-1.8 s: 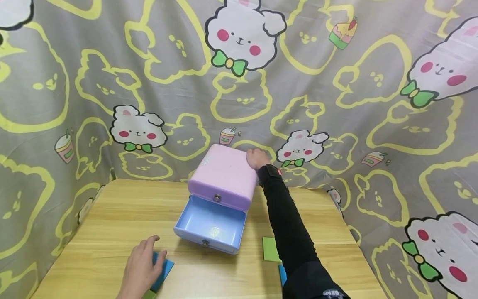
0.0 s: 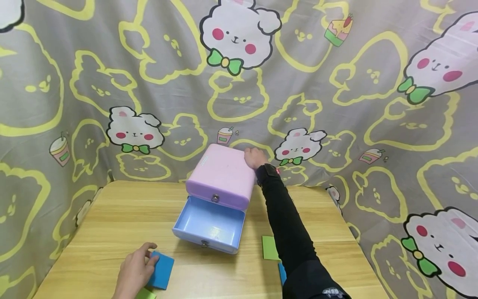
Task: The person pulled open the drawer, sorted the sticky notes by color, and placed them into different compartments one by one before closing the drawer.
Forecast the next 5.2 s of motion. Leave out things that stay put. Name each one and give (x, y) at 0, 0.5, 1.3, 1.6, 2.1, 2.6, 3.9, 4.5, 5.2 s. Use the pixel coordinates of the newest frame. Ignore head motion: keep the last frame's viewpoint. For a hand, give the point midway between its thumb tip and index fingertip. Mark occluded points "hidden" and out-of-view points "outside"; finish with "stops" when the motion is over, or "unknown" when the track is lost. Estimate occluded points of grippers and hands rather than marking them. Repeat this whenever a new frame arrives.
blue sticky note pad: (160, 271) (154, 252) (159, 226) (161, 221) (172, 214) (181, 213) (200, 220) (205, 223) (211, 226)
left hand: (154, 254) (146, 241) (147, 215) (151, 209) (162, 203) (172, 202) (196, 211) (204, 215) (208, 218)

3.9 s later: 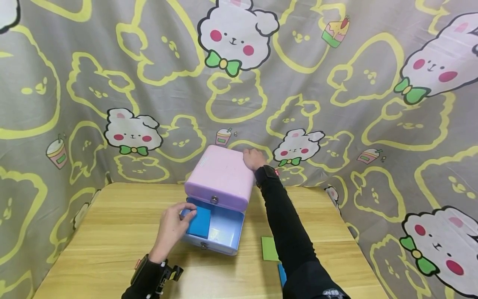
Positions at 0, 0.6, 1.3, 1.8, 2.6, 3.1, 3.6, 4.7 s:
blue sticky note pad: (199, 222) (204, 225) (210, 228) (214, 230) stops
left hand: (195, 212) (203, 216) (207, 219) (209, 222) (210, 208) (205, 188) (208, 184) (211, 183)

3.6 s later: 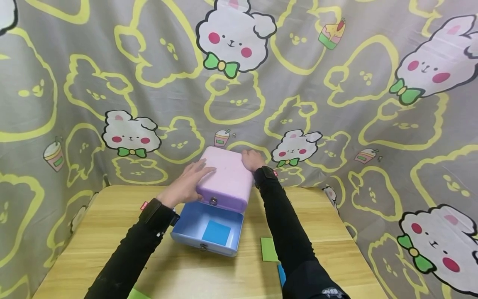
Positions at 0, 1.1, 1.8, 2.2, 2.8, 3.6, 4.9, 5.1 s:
right hand: (245, 152) (245, 152) (278, 182) (280, 215) (281, 255) (281, 273) (293, 265) (296, 262)

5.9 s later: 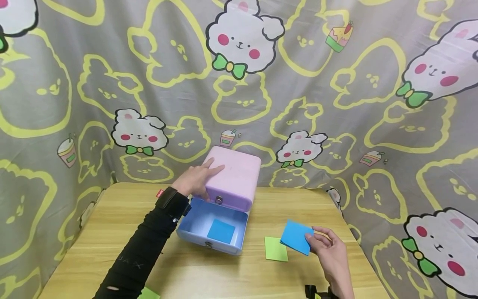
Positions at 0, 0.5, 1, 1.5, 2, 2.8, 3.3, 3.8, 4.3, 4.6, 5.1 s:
blue sticky note pad: (297, 238) (292, 214) (277, 202) (257, 199) (241, 201) (232, 207) (229, 214) (224, 219) (221, 222) (219, 223) (217, 228)
right hand: (311, 233) (305, 211) (291, 199) (270, 195) (253, 197) (244, 203) (239, 211) (234, 217) (231, 219) (228, 221) (225, 225)

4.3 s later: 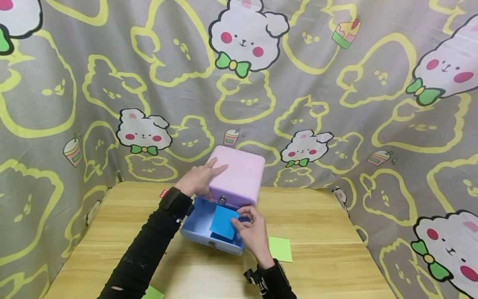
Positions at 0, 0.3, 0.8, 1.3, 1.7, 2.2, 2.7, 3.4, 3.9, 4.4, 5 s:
light blue plastic drawer: (207, 228) (207, 228) (207, 228) (207, 228) (207, 228) (207, 228) (207, 228) (207, 228) (207, 229) (208, 227) (220, 213)
right hand: (234, 219) (231, 221) (228, 225) (229, 226) (233, 225) (233, 221) (210, 246) (203, 272) (205, 265) (204, 263) (214, 232)

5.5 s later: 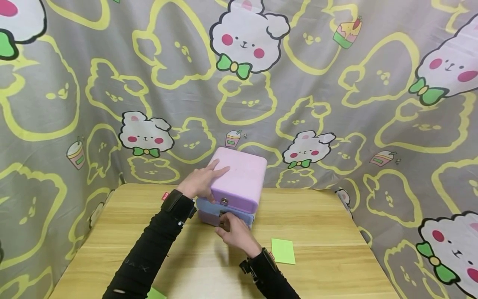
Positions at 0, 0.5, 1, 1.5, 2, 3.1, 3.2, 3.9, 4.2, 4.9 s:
purple plastic drawer: (211, 220) (211, 220) (211, 220) (211, 220) (211, 220) (221, 226) (221, 226) (220, 225) (220, 228) (217, 235)
right hand: (217, 228) (218, 225) (216, 227) (217, 234) (219, 236) (217, 239) (217, 240) (216, 242) (216, 245) (213, 253)

